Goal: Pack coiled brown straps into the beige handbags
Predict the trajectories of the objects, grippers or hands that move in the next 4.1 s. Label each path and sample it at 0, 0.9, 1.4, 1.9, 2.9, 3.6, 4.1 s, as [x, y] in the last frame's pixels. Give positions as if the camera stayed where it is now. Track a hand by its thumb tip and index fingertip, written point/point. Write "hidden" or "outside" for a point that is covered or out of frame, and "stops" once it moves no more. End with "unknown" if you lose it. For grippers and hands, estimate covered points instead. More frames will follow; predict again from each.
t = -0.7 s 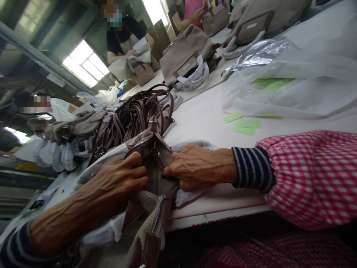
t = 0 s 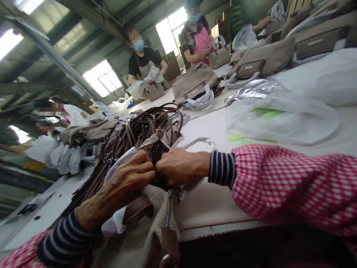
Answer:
beige ribbed handbag with wrapped handles: [144, 208] [154, 203] [152, 206] [154, 204] [159, 201] [157, 196] [157, 193]
left hand: [158, 179]/[149, 190] [166, 177]/[160, 185] [165, 173]/[160, 180] [162, 170]/[169, 168] [190, 231]/[191, 211] [198, 238]/[186, 215] [195, 235]/[187, 201]
right hand: [168, 181]/[166, 178] [178, 188]/[173, 178] unknown

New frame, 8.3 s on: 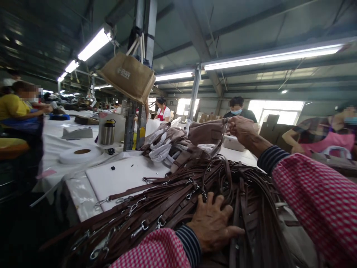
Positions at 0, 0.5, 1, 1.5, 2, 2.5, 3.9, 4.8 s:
beige ribbed handbag with wrapped handles: [206, 134] [271, 163] outside hidden hidden outside outside hidden
left hand: [248, 233]/[232, 211] [222, 167]/[202, 154] [282, 244]/[246, 222] outside outside outside outside outside
right hand: [227, 119]/[229, 120] outside unknown

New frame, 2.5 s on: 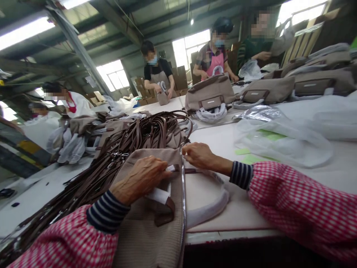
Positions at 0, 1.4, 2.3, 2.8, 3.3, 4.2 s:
left hand: [167, 172]/[163, 175] [160, 160]/[167, 153] [170, 184]/[181, 188] [166, 184]/[181, 184] [156, 171]/[160, 181] [140, 173]/[141, 181]
right hand: [184, 158]/[184, 160] [189, 210]/[200, 218] [189, 206]/[188, 212] [194, 210]/[179, 209] unknown

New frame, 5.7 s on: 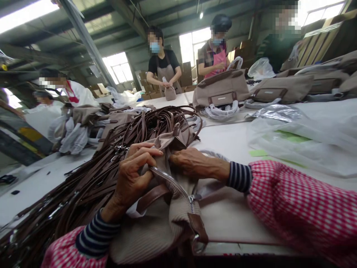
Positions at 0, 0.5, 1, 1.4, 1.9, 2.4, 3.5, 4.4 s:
beige ribbed handbag with wrapped handles: [156, 197] [165, 199] [162, 184] [160, 202] [163, 198] [162, 185] [161, 186] [163, 194]
small green card: [258, 153] [258, 153] [258, 153] [258, 153] [258, 153] [258, 153] hidden [198, 162]
left hand: [153, 165]/[155, 172] [185, 168]/[187, 171] unknown
right hand: [178, 166]/[176, 164] [201, 178]/[192, 177] [196, 176]/[190, 173] [195, 171]/[193, 177] [197, 173]/[192, 177] [193, 173]/[189, 173] [254, 151]/[253, 152] [199, 159]/[200, 162]

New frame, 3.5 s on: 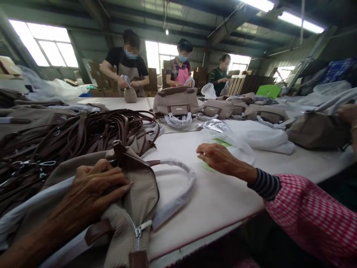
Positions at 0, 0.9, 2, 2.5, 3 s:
beige ribbed handbag with wrapped handles: [95, 212] [97, 222] [95, 230] [95, 227] [97, 224]
left hand: [128, 184]/[126, 187] [133, 191]/[128, 190] [134, 188]/[127, 193] [131, 188]/[124, 194] [131, 187]/[125, 192]
right hand: [198, 156]/[198, 157] [148, 169]/[149, 173] [126, 176]/[128, 180] [137, 178]/[128, 180] [134, 188]/[130, 188]

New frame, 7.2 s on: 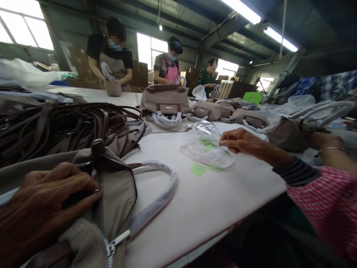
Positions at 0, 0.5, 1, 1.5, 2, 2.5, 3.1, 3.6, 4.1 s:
beige ribbed handbag with wrapped handles: [67, 216] [43, 261] [46, 259] [52, 242] [46, 232] [65, 234] [77, 233] [55, 253] [56, 250]
left hand: [96, 186]/[96, 187] [100, 182]/[93, 193] [100, 181]/[92, 193] [99, 183]/[92, 197] [97, 185]/[94, 196] [105, 187]/[95, 197] [103, 183]/[92, 193] [94, 187]/[93, 197] [98, 183]/[88, 201]
right hand: [221, 144]/[227, 150] [134, 187]/[141, 196] [128, 188]/[135, 197] [140, 139]/[145, 145] [149, 122]/[153, 125] [138, 180]/[149, 185] [115, 195]/[134, 197] [122, 191]/[128, 198] [119, 189]/[127, 196]

